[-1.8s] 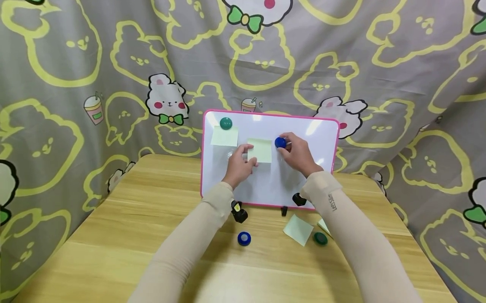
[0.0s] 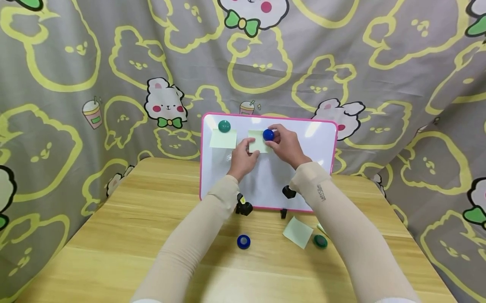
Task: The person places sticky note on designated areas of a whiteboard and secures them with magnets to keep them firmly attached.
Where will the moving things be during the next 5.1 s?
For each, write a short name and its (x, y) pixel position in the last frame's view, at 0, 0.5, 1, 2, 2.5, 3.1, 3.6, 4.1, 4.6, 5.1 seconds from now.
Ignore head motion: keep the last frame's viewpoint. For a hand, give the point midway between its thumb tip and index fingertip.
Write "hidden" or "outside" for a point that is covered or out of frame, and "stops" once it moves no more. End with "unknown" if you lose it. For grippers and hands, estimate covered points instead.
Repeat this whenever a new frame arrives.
round blue magnet: (268, 135) (262, 132) (261, 130) stops
right hand: (268, 136) (261, 132) (260, 129) (260, 129) (261, 129) (261, 128) (262, 128) (262, 129) (263, 128) (274, 135)

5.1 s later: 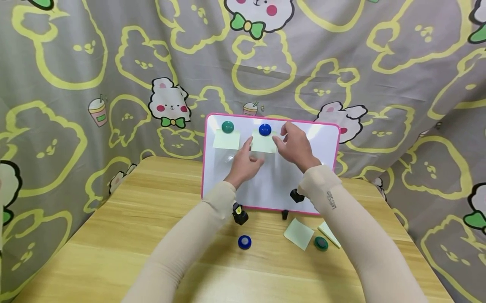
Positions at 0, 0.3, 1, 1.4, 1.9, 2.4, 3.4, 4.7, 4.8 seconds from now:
pale green sticky note: (298, 234) (298, 234) (298, 234) (298, 234) (298, 234) (298, 234) (298, 234) (270, 223) (267, 223)
left hand: (258, 147) (257, 155) (248, 189) (251, 222) (246, 236) (267, 236) (289, 249) (259, 230) (256, 229)
right hand: (278, 136) (285, 145) (299, 185) (297, 207) (298, 227) (306, 233) (315, 242) (323, 245) (323, 246)

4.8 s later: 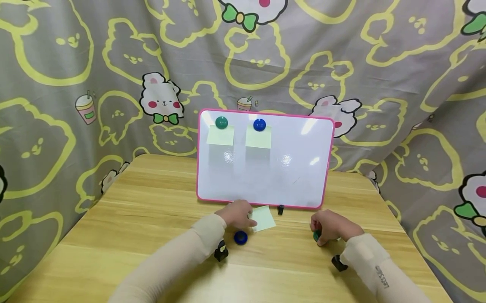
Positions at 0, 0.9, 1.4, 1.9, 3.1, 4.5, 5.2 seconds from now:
pale green sticky note: (263, 219) (244, 210) (243, 203) (245, 198) (259, 187) (285, 166) (289, 161)
round green magnet: (317, 236) (314, 226) (315, 216) (315, 216) (311, 199) (307, 162) (311, 150)
left hand: (252, 225) (238, 205) (237, 200) (238, 195) (255, 181) (280, 166) (283, 163)
right hand: (318, 240) (312, 228) (311, 220) (311, 220) (312, 202) (306, 161) (311, 148)

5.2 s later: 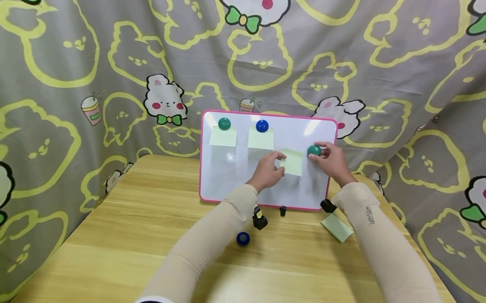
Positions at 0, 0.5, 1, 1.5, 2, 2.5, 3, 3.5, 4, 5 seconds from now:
pale green sticky note: (292, 162) (294, 156) (297, 151) (298, 145) (299, 140) (296, 140) stops
round green magnet: (314, 151) (313, 145) (313, 140) (316, 132) (309, 129) (303, 127) (301, 127) stops
left hand: (286, 164) (289, 159) (292, 156) (294, 148) stops
right hand: (314, 149) (315, 143) (315, 138) (318, 131) (311, 128) (305, 126) (302, 126) stops

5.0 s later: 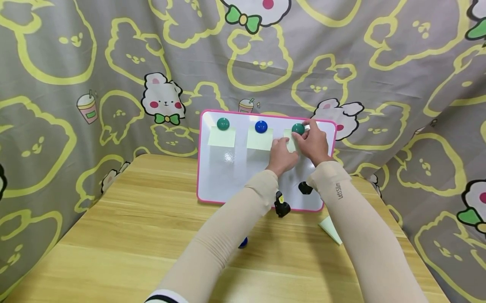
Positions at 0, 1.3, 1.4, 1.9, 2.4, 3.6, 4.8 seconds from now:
pale green sticky note: (330, 229) (330, 229) (330, 229) (330, 229) (330, 229) (305, 225) (227, 196)
left hand: (294, 145) (296, 150) (298, 154) (315, 195) (332, 232) (301, 226) (217, 199)
right hand: (300, 129) (318, 138) (321, 142) (342, 166) (349, 179) (349, 183) (326, 187)

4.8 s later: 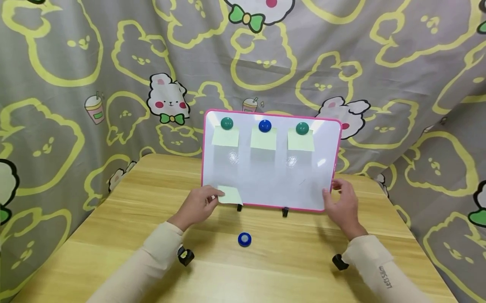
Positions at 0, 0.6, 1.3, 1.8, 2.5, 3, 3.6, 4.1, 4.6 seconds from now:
pale green sticky note: (229, 195) (218, 191) (215, 193) (214, 192) (214, 191) (214, 184) (216, 183) (220, 179) (223, 178)
round blue magnet: (245, 239) (245, 239) (245, 239) (245, 238) (255, 237) (260, 228) (261, 197) (253, 182) (241, 173)
left hand: (220, 199) (209, 191) (206, 187) (202, 192) (203, 189) (206, 186) (208, 181) (213, 177) (213, 176)
right hand: (330, 186) (269, 212) (251, 246) (249, 244) (257, 243) (258, 226) (260, 197) (251, 183) (239, 173)

